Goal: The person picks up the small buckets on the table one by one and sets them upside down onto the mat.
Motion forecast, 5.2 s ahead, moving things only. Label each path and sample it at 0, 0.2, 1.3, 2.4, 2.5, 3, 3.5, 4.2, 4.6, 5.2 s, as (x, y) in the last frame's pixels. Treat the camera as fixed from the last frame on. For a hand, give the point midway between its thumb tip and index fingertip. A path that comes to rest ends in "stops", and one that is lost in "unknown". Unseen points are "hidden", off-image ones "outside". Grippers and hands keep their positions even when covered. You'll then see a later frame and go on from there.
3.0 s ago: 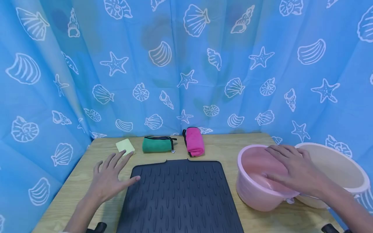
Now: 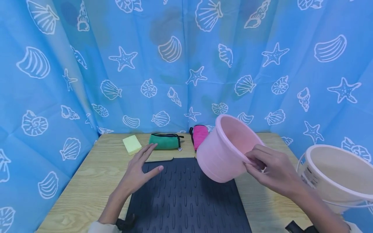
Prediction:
pink plastic bucket: (228, 148) (222, 147) (188, 146) (170, 147) (169, 148) (155, 150) (139, 152) (121, 157) (114, 158) (111, 161)
left hand: (163, 153) (164, 153) (162, 147) (154, 143) (153, 143) (138, 143) (124, 144) (107, 146) (98, 146) (99, 145)
right hand: (245, 162) (239, 159) (212, 155) (197, 156) (197, 158) (210, 171) (223, 187) (227, 202) (226, 211) (226, 218)

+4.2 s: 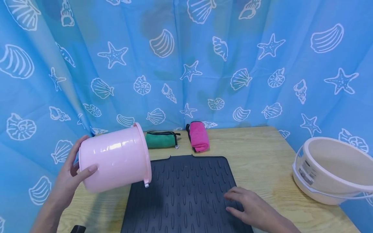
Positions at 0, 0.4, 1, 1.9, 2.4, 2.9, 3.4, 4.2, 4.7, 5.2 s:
pink plastic bucket: (115, 159) (107, 160) (105, 163) (122, 166) (126, 165) (132, 165) (138, 164) (147, 165) (152, 165) (155, 166)
left hand: (99, 148) (90, 148) (91, 147) (113, 147) (119, 146) (128, 144) (137, 142) (152, 141) (162, 141) (168, 142)
right hand: (225, 200) (225, 208) (225, 216) stops

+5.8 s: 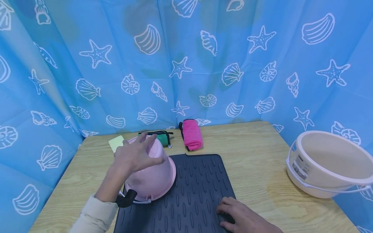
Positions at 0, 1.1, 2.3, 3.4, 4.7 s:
left hand: (163, 144) (173, 146) (196, 194) (196, 212) (197, 214)
right hand: (218, 215) (219, 215) (218, 215) (221, 210) (307, 166)

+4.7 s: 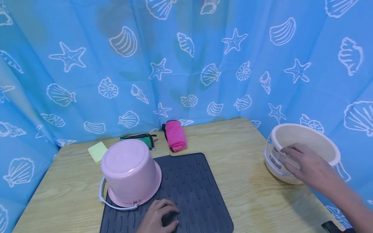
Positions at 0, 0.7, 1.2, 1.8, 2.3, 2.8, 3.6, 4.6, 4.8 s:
beige plastic bucket: (299, 153) (299, 153) (299, 154) (275, 147) (256, 145) (243, 145) (223, 144) (205, 142) (205, 142)
left hand: (183, 213) (183, 213) (183, 213) (182, 212) (182, 212) (182, 212) (181, 213) (180, 204) (179, 187)
right hand: (280, 156) (297, 160) (298, 163) (286, 157) (268, 153) (255, 153) (241, 151) (226, 145) (227, 144)

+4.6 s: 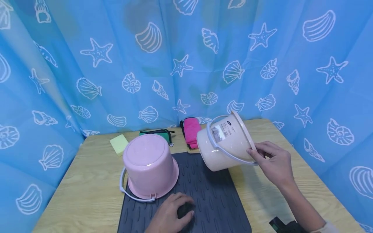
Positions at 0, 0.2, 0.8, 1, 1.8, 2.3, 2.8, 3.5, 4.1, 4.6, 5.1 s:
beige plastic bucket: (226, 142) (225, 142) (227, 141) (226, 142) (218, 143) (213, 145) (210, 147) (209, 153) (206, 154) stops
left hand: (197, 203) (198, 185) (205, 144) (205, 139) (205, 136) (204, 135) (205, 136) (208, 138) stops
right hand: (249, 147) (249, 146) (250, 144) (251, 144) (242, 146) (241, 153) (240, 169) (230, 204) (226, 214) stops

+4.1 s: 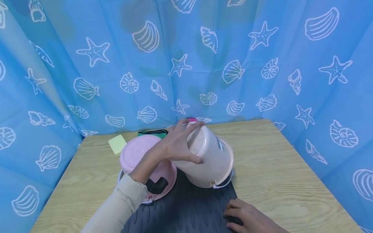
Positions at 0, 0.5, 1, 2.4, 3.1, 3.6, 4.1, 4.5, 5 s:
left hand: (206, 140) (206, 140) (207, 141) (215, 142) (219, 143) (221, 144) (223, 144) stops

